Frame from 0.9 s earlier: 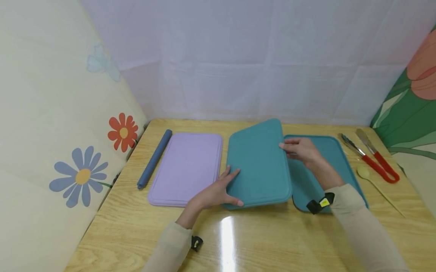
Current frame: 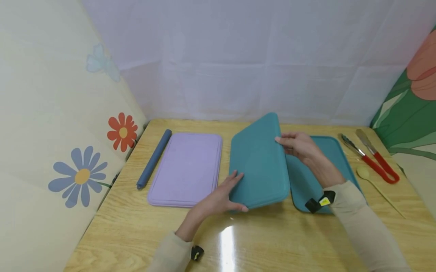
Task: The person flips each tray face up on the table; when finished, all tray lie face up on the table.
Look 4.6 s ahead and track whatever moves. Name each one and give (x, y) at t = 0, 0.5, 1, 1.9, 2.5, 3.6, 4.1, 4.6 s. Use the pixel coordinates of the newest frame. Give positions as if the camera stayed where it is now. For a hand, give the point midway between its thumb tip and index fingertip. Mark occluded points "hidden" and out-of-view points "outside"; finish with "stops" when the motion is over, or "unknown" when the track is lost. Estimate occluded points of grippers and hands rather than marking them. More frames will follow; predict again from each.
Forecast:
teal plastic tray: (258, 162) (257, 160) (255, 159) (250, 157) (246, 156) (232, 153) (223, 157) (222, 162)
left hand: (231, 189) (237, 190) (236, 191) (235, 190) (231, 190) (218, 185) (203, 178) (197, 177)
right hand: (263, 136) (258, 133) (253, 131) (246, 126) (240, 126) (233, 155) (231, 157) (234, 158)

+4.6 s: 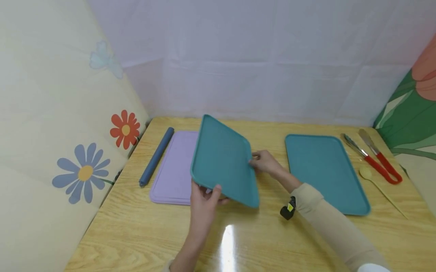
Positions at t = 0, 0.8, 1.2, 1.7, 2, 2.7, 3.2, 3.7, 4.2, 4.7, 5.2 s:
teal plastic tray: (224, 161) (231, 163) (238, 164) (248, 165) (251, 166) (255, 169) stops
left hand: (199, 176) (195, 180) (197, 181) (203, 185) (209, 188) (214, 194) (215, 195) (215, 195) (216, 196) (187, 176) (165, 172)
right hand: (236, 157) (248, 157) (254, 156) (264, 154) (266, 159) (272, 159) (270, 160) (268, 160) (264, 162) (255, 159) (226, 154)

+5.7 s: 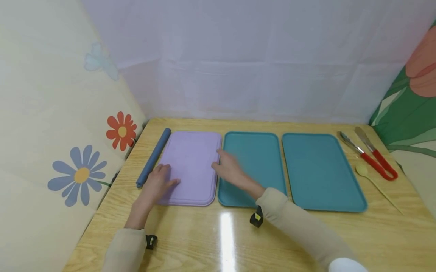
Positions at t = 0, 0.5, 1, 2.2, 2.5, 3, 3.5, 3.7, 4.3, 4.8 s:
right hand: (202, 155) (194, 161) (191, 161) (188, 168) (190, 168) (186, 163) (187, 159) (192, 156) (200, 153) (199, 154)

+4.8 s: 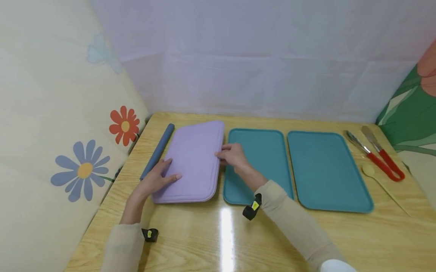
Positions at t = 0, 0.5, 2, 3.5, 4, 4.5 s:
lavender plastic tray: (191, 162) (192, 161) (188, 159) (172, 154) (173, 155) (168, 157)
left hand: (163, 166) (171, 178) (187, 183) (151, 171) (140, 171) (122, 166)
right hand: (203, 151) (203, 150) (192, 141) (181, 165) (182, 165) (186, 168)

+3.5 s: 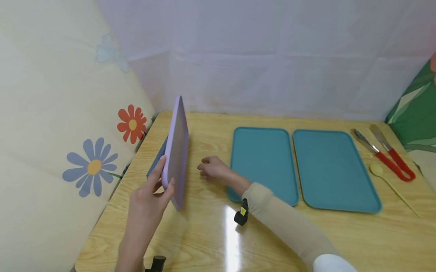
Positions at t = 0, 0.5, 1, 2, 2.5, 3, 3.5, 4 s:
lavender plastic tray: (177, 152) (178, 153) (174, 155) (183, 154) (187, 157) (194, 161) stops
left hand: (157, 168) (147, 168) (129, 163) (135, 166) (142, 173) (151, 180) (158, 183) (158, 185)
right hand: (186, 163) (187, 163) (191, 166) (205, 161) (208, 163) (211, 162) stops

